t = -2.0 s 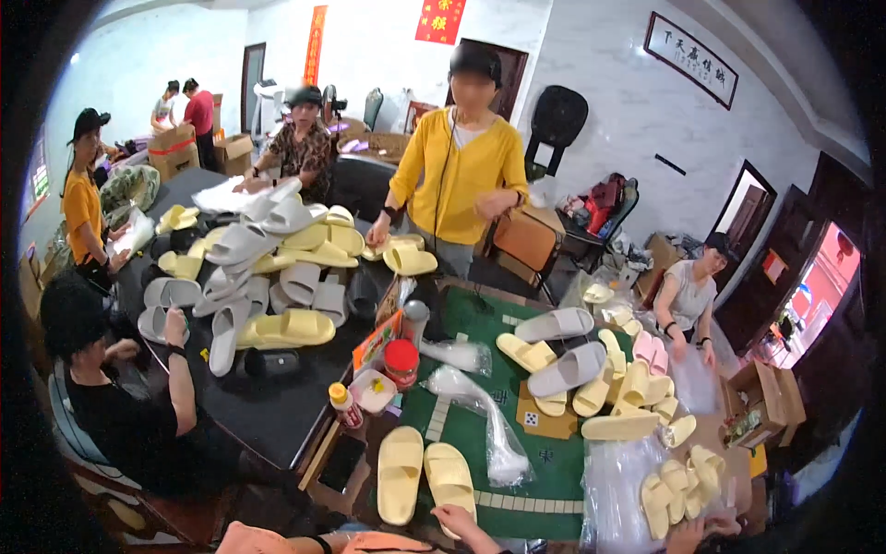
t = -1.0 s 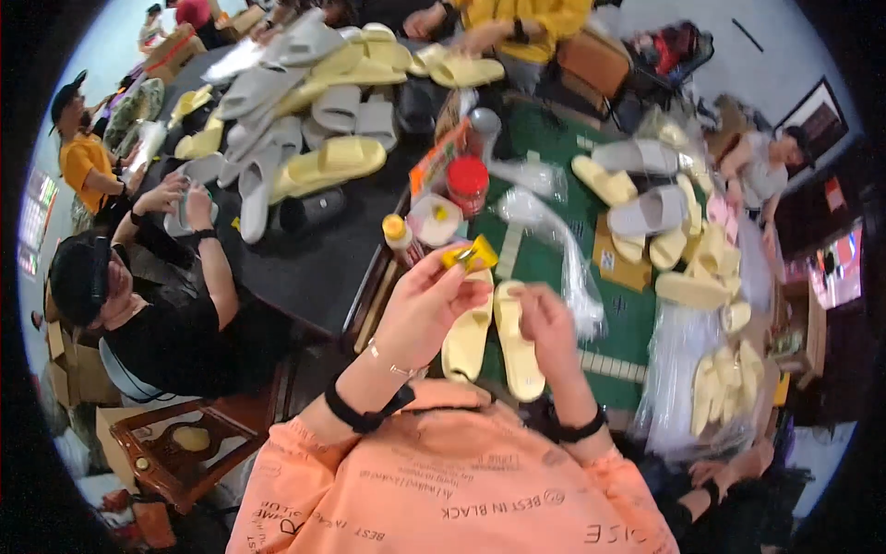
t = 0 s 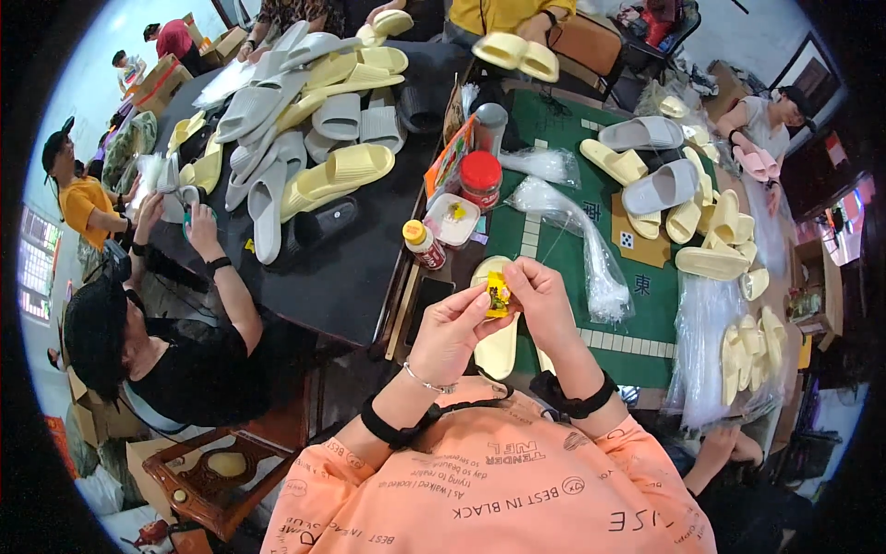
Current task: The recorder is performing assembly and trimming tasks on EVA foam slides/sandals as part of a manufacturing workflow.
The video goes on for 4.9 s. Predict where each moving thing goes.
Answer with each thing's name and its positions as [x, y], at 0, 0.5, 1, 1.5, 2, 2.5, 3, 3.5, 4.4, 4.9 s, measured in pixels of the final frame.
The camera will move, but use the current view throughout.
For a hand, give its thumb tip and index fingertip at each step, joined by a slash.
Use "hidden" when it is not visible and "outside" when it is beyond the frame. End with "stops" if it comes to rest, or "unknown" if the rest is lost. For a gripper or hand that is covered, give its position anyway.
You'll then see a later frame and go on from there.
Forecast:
pale yellow foam slide: [496, 332] [496, 332] [496, 332] [496, 332] [496, 332] [496, 332] [494, 318] [494, 311] [485, 312] [484, 303]
small yellow wrapper: [497, 294] [505, 289] [492, 306] [498, 333] [469, 296] [451, 300] [463, 273] stops
left hand: [482, 296]/[497, 283] [496, 285]/[506, 272] [489, 308]/[494, 295] [497, 324]/[504, 317] [472, 274]/[475, 276] [454, 276]/[459, 275] [479, 277]/[462, 267] [481, 360]/[467, 348] [507, 282]/[500, 282] [516, 270]/[517, 272]
right hand: [508, 265]/[508, 291] [520, 263]/[520, 271] [525, 291]/[509, 301] [542, 328]/[529, 333] [541, 333]/[530, 340] [520, 339]/[511, 346] [505, 355]/[497, 359] [508, 361]/[499, 362] [500, 311]/[499, 311] [512, 320]/[510, 318]

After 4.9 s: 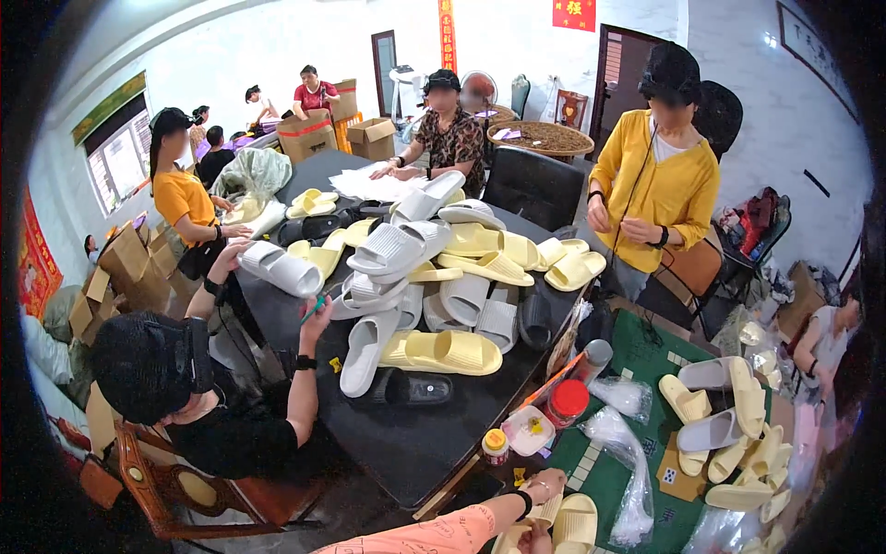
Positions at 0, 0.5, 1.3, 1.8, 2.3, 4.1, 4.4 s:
pale yellow foam slide: [530, 519] [550, 513] [550, 513] [550, 513] [550, 513] outside [536, 547]
pale yellow foam slide: [574, 529] [574, 529] [574, 529] [582, 520] [571, 531] [580, 550] [576, 549]
left hand: [560, 483]/[561, 484] [579, 478]/[575, 480] [570, 500]/[571, 501] [568, 504]/[569, 503] [571, 489]/[570, 493] [571, 505]/[575, 509] [570, 501]/[570, 506]
right hand: [537, 524]/[537, 521] outside [568, 551]/[561, 548] [603, 467]/[596, 464] [573, 541]/[573, 541] [579, 529]/[581, 524] [576, 520]/[577, 518]

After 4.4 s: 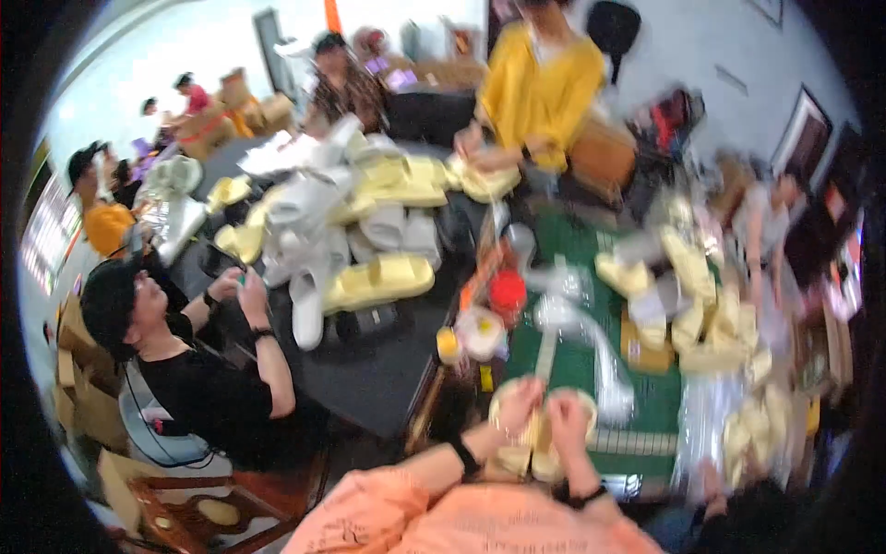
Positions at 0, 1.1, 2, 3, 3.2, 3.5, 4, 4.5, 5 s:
pale yellow foam slide: [514, 425] [514, 422] [509, 430] [516, 436] [602, 416] [607, 426] [616, 425] stops
pale yellow foam slide: [565, 432] [566, 425] [561, 432] [570, 422] [652, 409] [635, 437] [641, 433] [632, 429] [632, 429]
light grey foam slide: [295, 202] [295, 202] [295, 202] [295, 202] [295, 202] [295, 202] [295, 202] [296, 210] [314, 200]
light grey foam slide: [327, 188] [327, 188] [327, 188] [327, 188] [327, 188] [327, 188] [327, 188] [325, 191] [342, 175]
left hand: [541, 388]/[543, 394] [535, 394]/[541, 393] [549, 399]/[553, 397] [576, 431]/[579, 431] [515, 390]/[508, 364] [461, 423]/[468, 425] [333, 325]/[298, 306] [284, 218]/[279, 231] [304, 220]/[306, 220]
right hand: [553, 404]/[554, 402] [545, 399]/[544, 399] [557, 404]/[555, 408] [549, 439]/[559, 426] [622, 435]/[627, 430] [644, 425]/[648, 422] [631, 438]/[637, 426] [565, 430]/[569, 414] [549, 425]/[551, 414]

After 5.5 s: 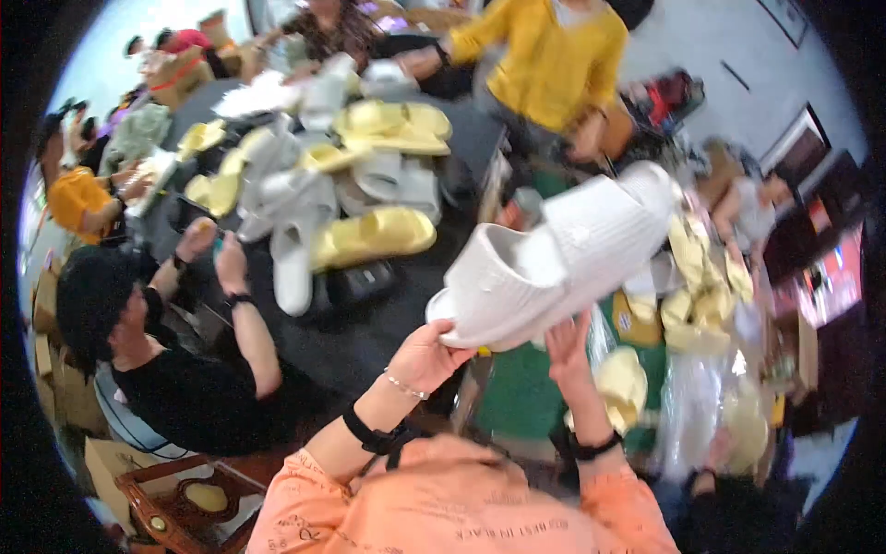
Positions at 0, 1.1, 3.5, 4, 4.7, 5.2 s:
pale yellow foam slide: [609, 385] [609, 385] [630, 395] [623, 393] [630, 410] [653, 400]
pale yellow foam slide: [626, 392] [626, 392] [639, 415] [634, 406] [647, 419] [644, 421]
light grey foam slide: [501, 288] [514, 393] [519, 394] [516, 390] [534, 374] [534, 374]
light grey foam slide: [605, 229] [563, 385] [569, 394] stops
left hand: [449, 320]/[464, 315] [507, 413]/[510, 379] unknown
right hand: [552, 367]/[577, 315] [568, 410]/[586, 397] [589, 431]/[595, 432] [618, 400]/[619, 407] [623, 436]/[636, 425] [593, 467]/[601, 458]

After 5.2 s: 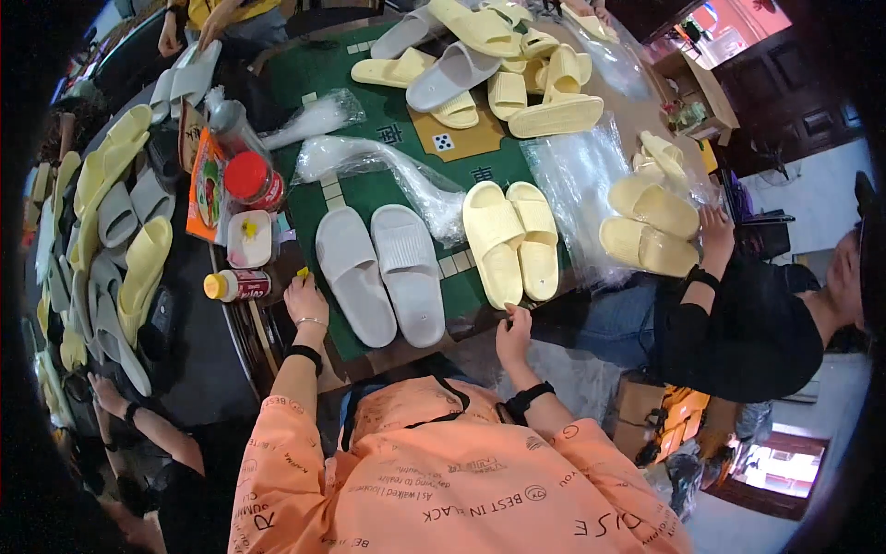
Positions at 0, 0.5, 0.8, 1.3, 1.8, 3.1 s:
left hand: [316, 289]/[310, 272] [351, 307]/[342, 283] [411, 302]/[411, 281] [428, 273]/[428, 267] [451, 259]/[455, 259] [453, 268]/[461, 271]
right hand: [508, 321]/[511, 307] [465, 252]/[468, 250] [460, 243]/[469, 240] [449, 230]/[450, 235] [460, 235]/[457, 234] [464, 249]/[455, 258]

